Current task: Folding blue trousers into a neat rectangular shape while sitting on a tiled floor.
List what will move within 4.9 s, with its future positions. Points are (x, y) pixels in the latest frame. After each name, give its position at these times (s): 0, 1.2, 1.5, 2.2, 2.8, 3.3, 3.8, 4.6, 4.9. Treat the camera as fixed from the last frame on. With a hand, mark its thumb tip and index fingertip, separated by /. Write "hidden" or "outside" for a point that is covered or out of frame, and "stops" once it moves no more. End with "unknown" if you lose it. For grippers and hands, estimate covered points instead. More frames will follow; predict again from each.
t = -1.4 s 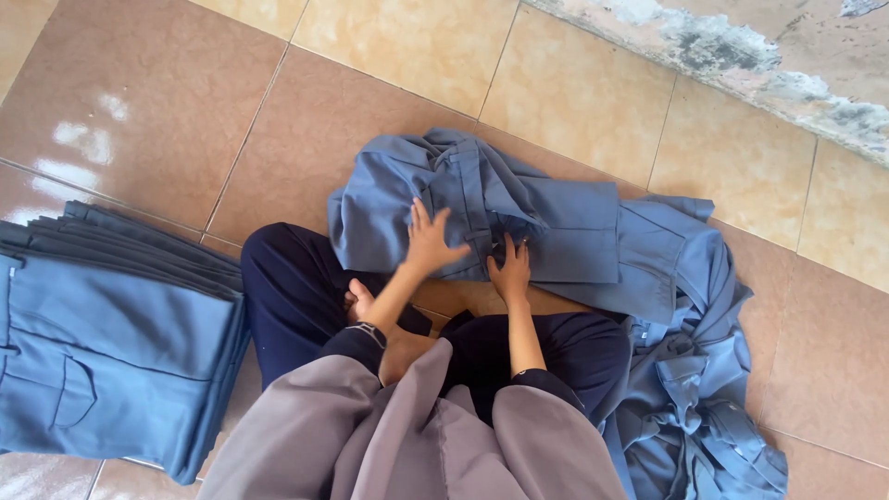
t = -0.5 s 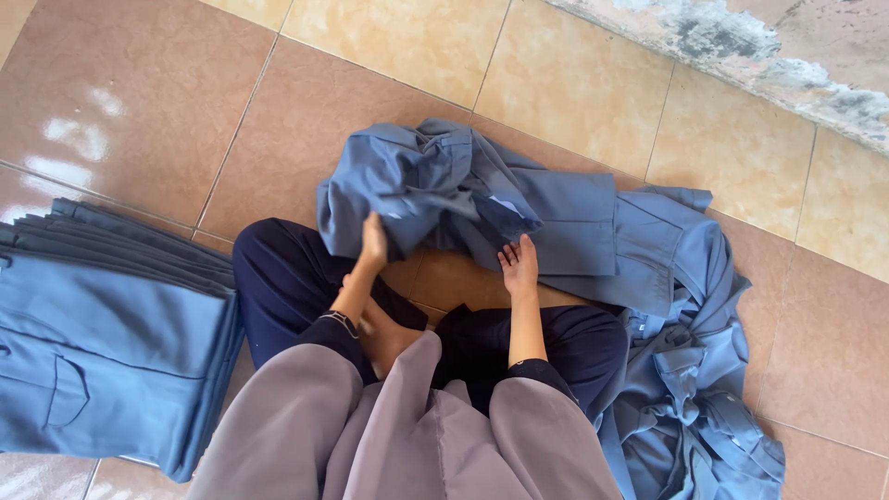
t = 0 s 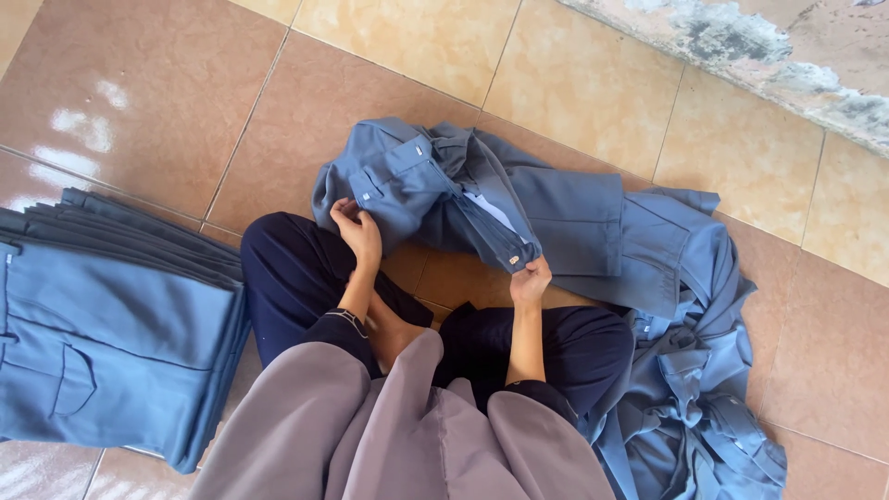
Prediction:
blue trousers: (465, 197) (490, 200) (533, 200) (488, 214) (484, 199) (467, 190) (426, 172) (422, 186) (484, 160)
left hand: (360, 212)/(349, 199) (365, 178)/(355, 159) (387, 169)/(390, 124) (380, 142)/(378, 161) (477, 183)/(474, 161) (429, 169)/(423, 151) (367, 122)/(336, 73) (347, 128)/(320, 57) (316, 139)/(303, 81)
right hand: (530, 260)/(535, 265) (620, 200)/(621, 193) (720, 183)/(727, 175) (547, 207)/(563, 204) (478, 198)/(499, 183) (467, 225)/(473, 180) (492, 219)/(496, 210) (458, 246)/(473, 244) (650, 191)/(660, 194)

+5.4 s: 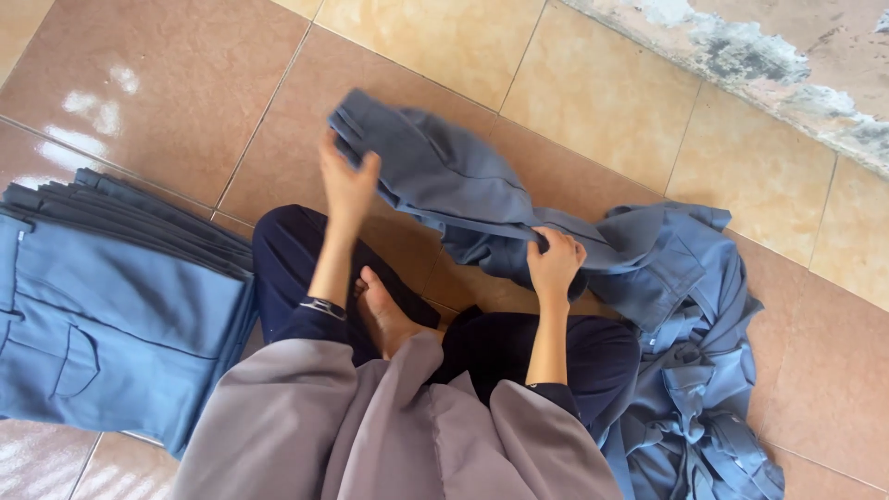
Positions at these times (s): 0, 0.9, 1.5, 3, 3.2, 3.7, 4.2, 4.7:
blue trousers: (465, 192) (484, 207) (464, 192) (438, 194) (437, 197) (493, 191) (571, 73) (428, 153)
left hand: (375, 154)/(338, 131) (463, 232)/(467, 215) (441, 157)/(445, 148) (331, 139)/(338, 118) (331, 126)/(323, 116) (378, 118)/(369, 106) (347, 8)/outside (357, 181)/(333, 165)
right hand: (533, 241)/(533, 231) (518, 232)/(522, 226) (498, 264)/(511, 255) (581, 284)/(584, 275) (586, 282)/(588, 278) (734, 274)/(733, 255) (815, 219)/(823, 204) (519, 255)/(523, 252)

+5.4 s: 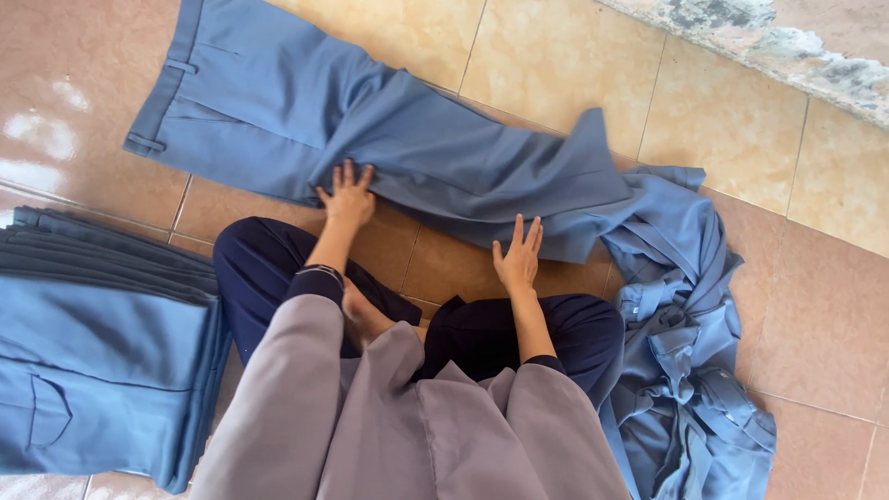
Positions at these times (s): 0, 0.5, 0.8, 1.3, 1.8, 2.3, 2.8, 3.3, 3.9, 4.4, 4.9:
blue trousers: (389, 139) (321, 133) (324, 137) (329, 142) (326, 136) (324, 141) (327, 139) stops
left hand: (367, 195)/(371, 168) (278, 179)/(262, 154) (383, 217)/(379, 176) (404, 226)/(390, 187) (441, 209)/(438, 200) (428, 239)/(424, 231) (425, 236)/(422, 223) (425, 230)/(420, 216) (404, 215)/(389, 190) (412, 219)/(391, 192) (413, 224)/(394, 191)
right hand: (498, 245)/(521, 216) (516, 235)/(543, 225) (493, 242)/(509, 228) (502, 243)/(523, 225) (500, 242)/(522, 225) (510, 227)/(513, 219) (540, 220)/(531, 209) (573, 259)/(559, 242) (534, 233)/(556, 230) (545, 245)/(555, 245) (552, 239)/(561, 244)

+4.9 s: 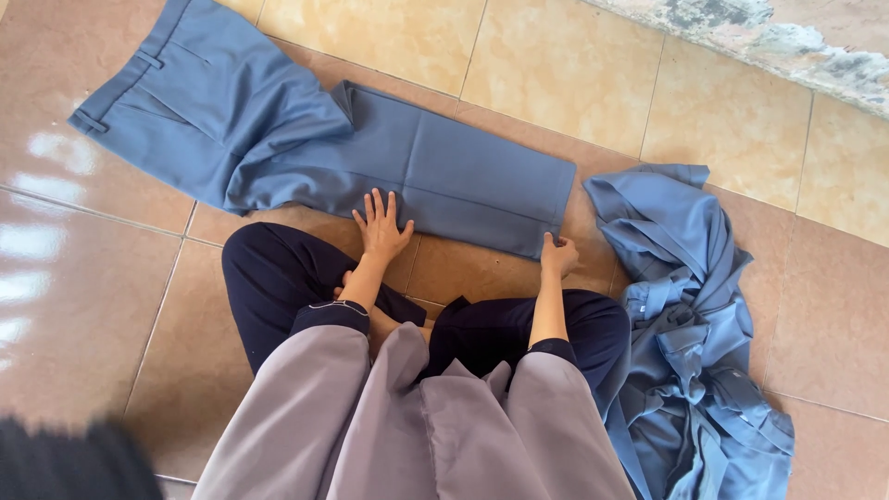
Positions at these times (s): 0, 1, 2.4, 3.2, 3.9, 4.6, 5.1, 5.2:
blue trousers: (331, 146) (341, 149) (334, 147) (330, 149) (325, 147) (300, 139) stops
left hand: (411, 224)/(391, 193) (419, 230)/(406, 200) (418, 236)/(409, 200) (435, 231)/(433, 227) (425, 234)/(420, 215) (317, 196)/(312, 194) (344, 212)/(318, 203) (343, 211)/(316, 205)
right hand: (549, 234)/(558, 240) (583, 215)/(595, 217) (495, 242)/(503, 232) (485, 231)/(492, 225) (434, 253)/(441, 233) (468, 236)/(472, 225) (477, 230)/(473, 218) (484, 228)/(476, 217)

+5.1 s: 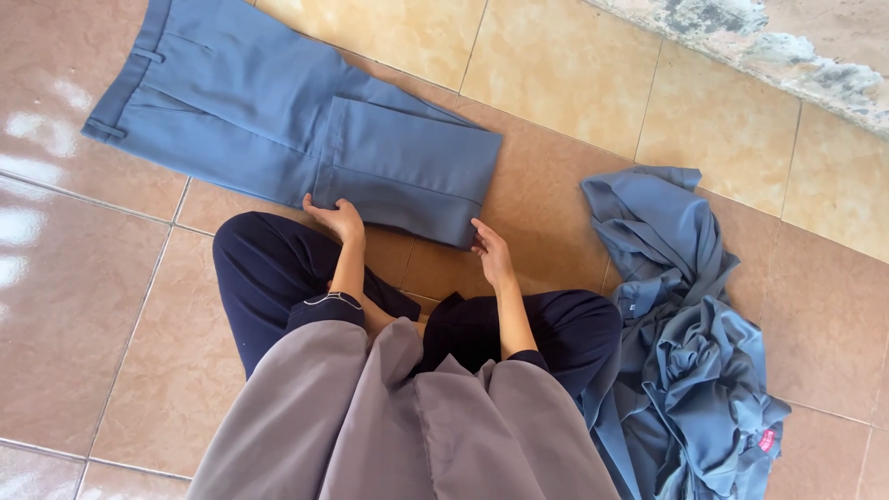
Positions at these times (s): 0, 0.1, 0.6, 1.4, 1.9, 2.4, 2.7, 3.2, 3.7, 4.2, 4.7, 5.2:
blue trousers: (303, 128) (302, 128) (306, 131) (393, 162) (391, 159) (394, 159) (443, 179) (421, 168) (421, 168) (412, 167) (411, 163) (401, 157)
left hand: (340, 203)/(313, 194) (340, 203)/(311, 195) (354, 196)/(328, 198) (421, 217)/(413, 203) (404, 203)/(401, 193) (404, 210)/(384, 182) (412, 216)/(393, 185) (418, 224)/(402, 187) (418, 223)/(401, 188) (446, 238)/(442, 230) (452, 237)/(443, 234) (369, 181)/(364, 179)
right hand: (477, 226)/(472, 214) (484, 225)/(475, 213) (496, 221)/(483, 210) (544, 253)/(567, 255) (543, 255)/(559, 246) (558, 231)/(574, 227) (595, 225)/(604, 216) (505, 229)/(526, 203) (498, 237)/(507, 235) (448, 258)/(445, 231) (504, 238)/(527, 217) (478, 232)/(504, 209)

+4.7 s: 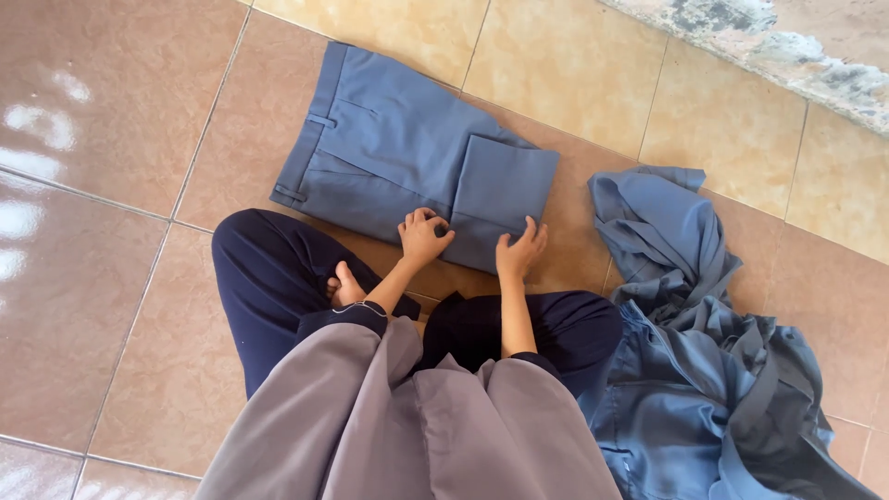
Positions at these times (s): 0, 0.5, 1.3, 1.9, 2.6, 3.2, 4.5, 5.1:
blue trousers: (414, 160) (403, 154) (390, 146) (408, 153) (419, 140) (469, 157) (469, 169) (468, 170)
left hand: (453, 234)/(444, 231) (371, 177)/(366, 175) (380, 178)/(371, 147) (407, 244)/(433, 223) (344, 190)/(341, 183) (409, 220)/(395, 183) (399, 212)/(383, 184) (400, 214)/(389, 198)
right hand: (506, 236)/(529, 215) (480, 229)/(506, 207) (445, 262)/(446, 215) (438, 238)/(451, 237) (474, 232)/(474, 202) (481, 243)/(479, 238) (495, 241)/(514, 235) (491, 239)/(508, 232)

